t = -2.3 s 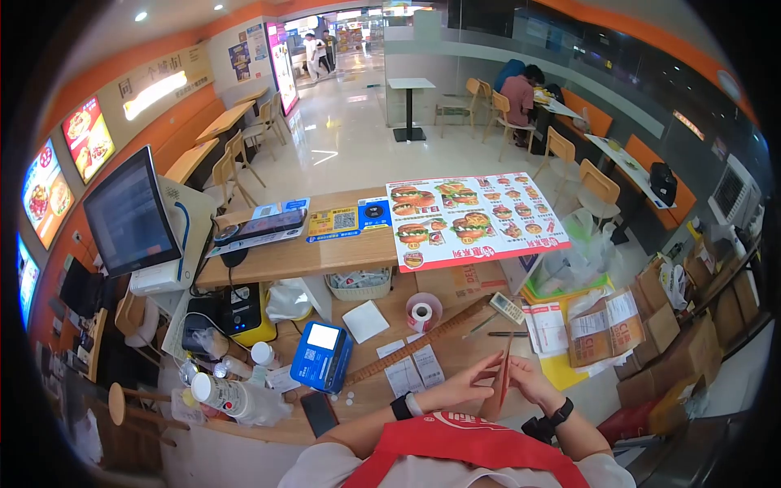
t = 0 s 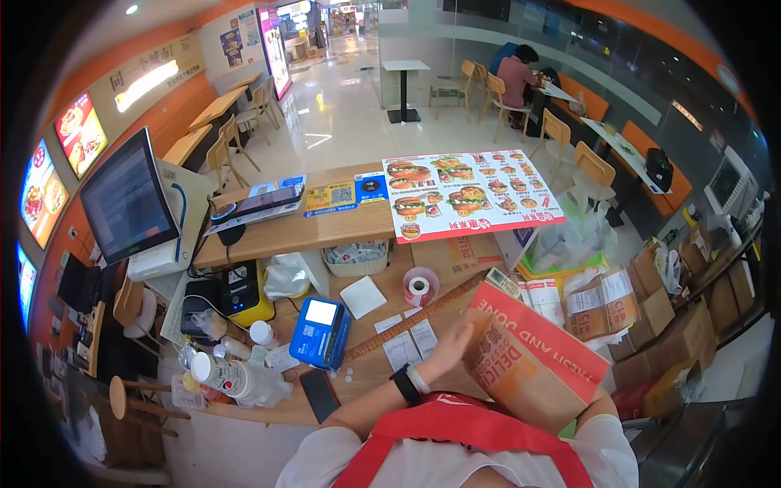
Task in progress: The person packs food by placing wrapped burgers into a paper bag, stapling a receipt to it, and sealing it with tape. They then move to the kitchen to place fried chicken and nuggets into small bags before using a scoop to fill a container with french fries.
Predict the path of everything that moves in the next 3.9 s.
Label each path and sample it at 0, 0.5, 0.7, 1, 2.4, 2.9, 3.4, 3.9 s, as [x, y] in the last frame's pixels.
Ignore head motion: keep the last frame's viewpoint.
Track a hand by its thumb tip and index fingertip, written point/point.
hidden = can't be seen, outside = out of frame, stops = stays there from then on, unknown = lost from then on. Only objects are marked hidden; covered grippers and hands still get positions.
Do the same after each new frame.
brown paper takeout bag with red trim: [533, 356] [505, 367] [511, 366] [474, 329] hidden hidden hidden hidden
left hand: [473, 327]/[465, 310] [448, 326]/[446, 329] [444, 330]/[443, 333] [425, 351]/[425, 361] [675, 433]/[667, 436] [729, 382]/[724, 388] unknown

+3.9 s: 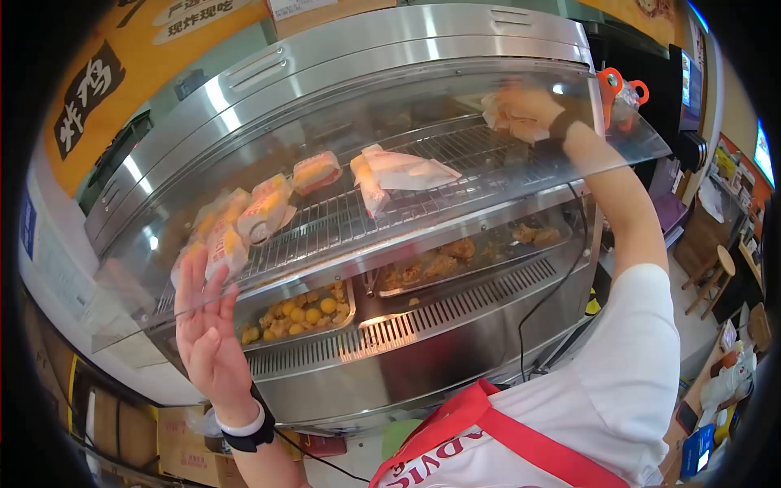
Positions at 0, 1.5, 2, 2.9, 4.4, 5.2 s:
wrapped burger: [192, 254] [202, 316] [262, 379] [279, 448] outside outside
wrapped burger: [265, 210] [265, 210] [266, 220] [269, 240] outside outside
upper glass door of the food warmer: [390, 195] [275, 254] [256, 256] [256, 256] [256, 256] hidden
left hand: [210, 328]/[191, 259] [246, 318]/[201, 298] [232, 402]/[229, 381] [257, 468]/[250, 448] outside outside
right hand: [501, 101]/[499, 100] [199, 311]/[199, 306] [214, 265]/[211, 254] [242, 231]/[238, 231] outside unknown

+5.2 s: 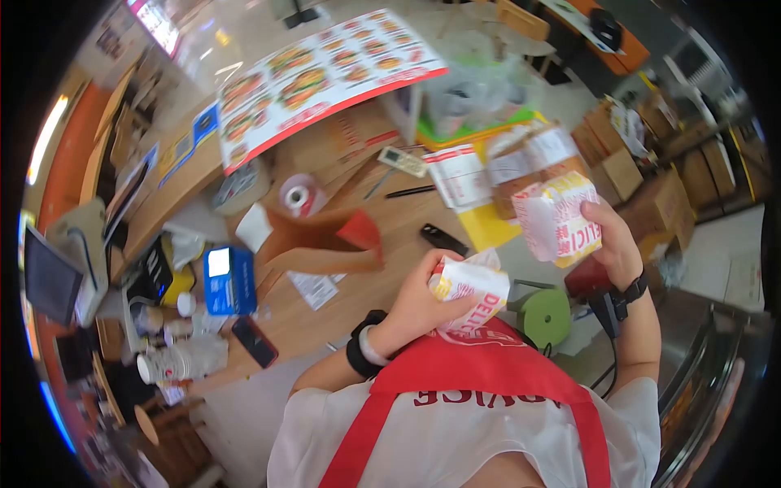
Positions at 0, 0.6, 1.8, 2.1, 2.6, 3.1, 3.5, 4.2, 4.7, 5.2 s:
brown paper takeout bag with red trim: [321, 242] [321, 242] [321, 242] [321, 242] [371, 248] [369, 248] [362, 241] [362, 241] [362, 241] hidden
wrapped burger: [471, 290] [312, 301] [345, 322] [253, 232] [352, 248] [371, 244] [383, 241] [383, 241] hidden hidden
wrapped burger: [558, 218] [285, 243] hidden hidden [355, 257] [355, 257] [355, 257] [355, 257] hidden hidden
small white paper snack bag: hidden hidden hidden hidden hidden hidden [456, 168] [475, 199] [529, 289] [639, 317]
left hand: [472, 301]/[459, 256] [313, 321]/[297, 286] [337, 339]/[328, 293] [234, 261]/[240, 222] [336, 306]/[333, 301] [336, 308]/[332, 303] [328, 305]/[324, 300] [403, 335]/[406, 331] [512, 296]/[517, 295] [629, 318]/[635, 320]
right hand: [583, 204]/[558, 191] [314, 232]/[287, 225] [342, 252]/[345, 250] [277, 241]/[284, 204] [361, 255]/[345, 238] [371, 256]/[368, 246] [456, 143]/[459, 145] [494, 205]/[495, 199] [561, 306]/[562, 298] [650, 353]/[652, 338]

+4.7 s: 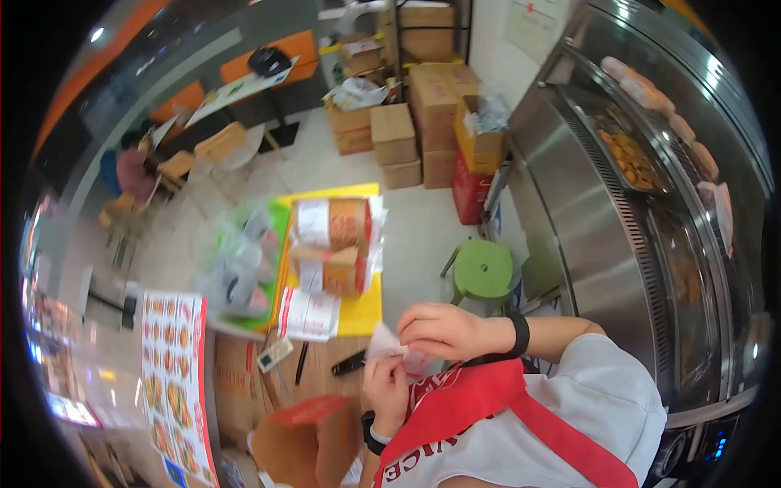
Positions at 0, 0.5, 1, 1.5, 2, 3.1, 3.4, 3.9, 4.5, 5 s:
small white paper snack bag: [398, 350] [497, 214] [545, 190] [526, 163] [537, 160] [559, 179] [561, 181] [583, 191] [578, 168] [571, 178]
lower glass door of the food warmer: [647, 207] [647, 207] [647, 207] [646, 215] [700, 164] [700, 198] stops
metal tongs: hidden hidden hidden hidden [644, 117] [690, 206] [705, 328] [702, 269] [649, 162] [707, 293]
piece of fried chicken: hidden hidden hidden hidden hidden [704, 290] [698, 315] [689, 245] [624, 145] hidden
left hand: [401, 362]/[400, 360] [494, 227]/[498, 221] [526, 153]/[538, 169] [504, 129]/[520, 143] [517, 125]/[531, 140] [548, 141]/[559, 159] [553, 146]/[562, 165] [575, 158]/[585, 178] [557, 136]/[572, 154] [559, 147]/[572, 166]
right hand: [416, 345]/[409, 341] [540, 217]/[525, 208] [541, 189]/[533, 175] [609, 206]/[622, 199] [686, 104]/[692, 95] [684, 241]/[689, 241] [691, 354]/[699, 361] [705, 302]/[697, 312] [672, 203]/[668, 222] [698, 318]/[699, 335]

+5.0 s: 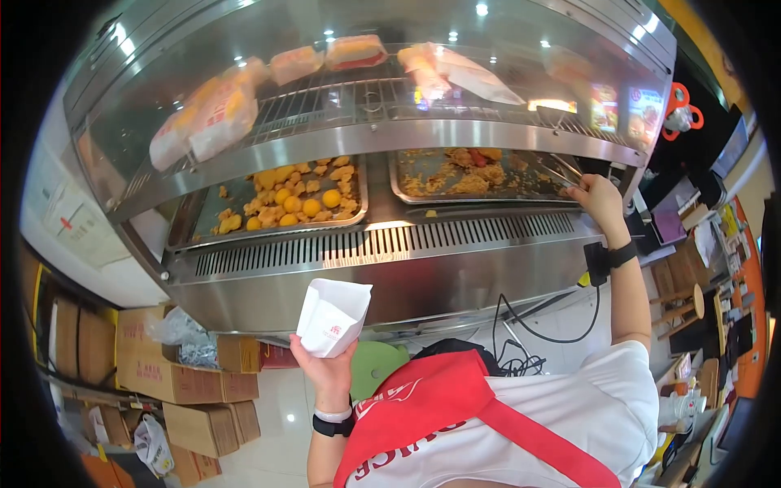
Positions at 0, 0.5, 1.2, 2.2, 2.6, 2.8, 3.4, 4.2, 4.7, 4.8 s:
small white paper snack bag: [332, 317] [333, 318] [322, 330] [275, 376] [295, 342] [288, 352] [279, 433] [313, 363] [304, 360] [304, 358]
metal tongs: [561, 173] [519, 175] [374, 301] [262, 202] [288, 294] [256, 195] [280, 248] [333, 340] outside outside
piece of fried chicken: hidden hidden hidden hidden hidden [301, 361] [294, 436] [306, 403] [315, 378] [316, 377]
golden chicken nugget: [228, 223] [228, 223] [228, 223] [228, 213] [313, 330] [303, 336] [293, 423] [303, 380] [310, 350] [310, 348]
left hand: [290, 336]/[313, 312] [290, 334]/[313, 312] [277, 358]/[293, 328] [258, 406]/[264, 375] [268, 363]/[286, 334] [264, 374]/[280, 344] [270, 456]/[266, 429] [257, 372]/[283, 348] [273, 365]/[293, 344] [271, 366]/[291, 344]
right hand: [569, 189]/[584, 195] [545, 187]/[558, 178] [432, 280]/[439, 254] [296, 180]/[306, 188] [344, 253]/[362, 247] [298, 185]/[308, 186] [230, 170]/[235, 161] [393, 327]/[390, 310] [585, 42]/[578, 34] outside

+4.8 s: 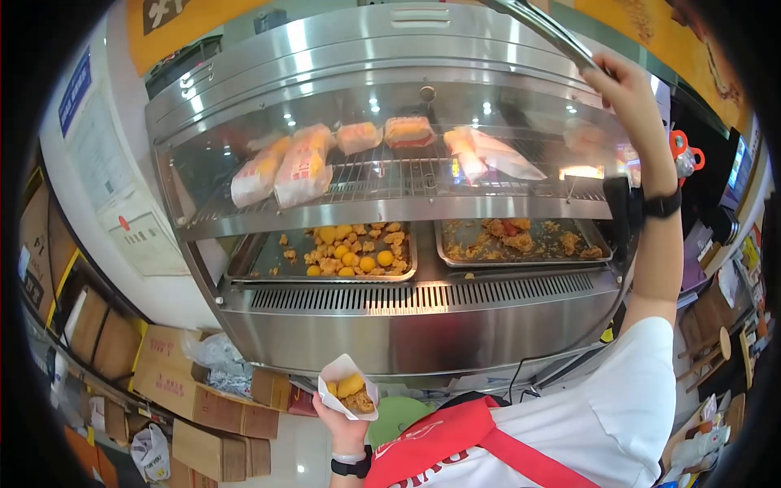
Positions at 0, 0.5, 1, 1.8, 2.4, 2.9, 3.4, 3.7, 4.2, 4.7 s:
small white paper snack bag: [348, 388] [340, 396] [342, 403] [343, 455] [395, 470] outside outside hidden outside outside
lower glass door of the food warmer: [421, 156] [421, 156] [421, 156] [412, 260] [430, 271] hidden hidden hidden hidden hidden
metal tongs: [549, 30] [588, 26] [588, 34] hidden hidden hidden hidden hidden hidden hidden
golden chicken nugget: [350, 386] [342, 394] [346, 402] [339, 450] [392, 469] hidden hidden hidden hidden hidden
golden chicken nugget: [332, 388] [325, 397] [327, 405] [322, 453] [376, 479] hidden hidden hidden hidden hidden
left hand: [316, 390]/[337, 374] [310, 403]/[328, 385] [312, 409]/[331, 389] [308, 444]/[328, 433] [352, 475]/[375, 470] outside outside outside outside outside
right hand: [585, 74]/[583, 74] [607, 35]/[623, 46] [522, 32]/[531, 25] [423, 342]/[432, 286] [410, 392]/[397, 395] outside unknown

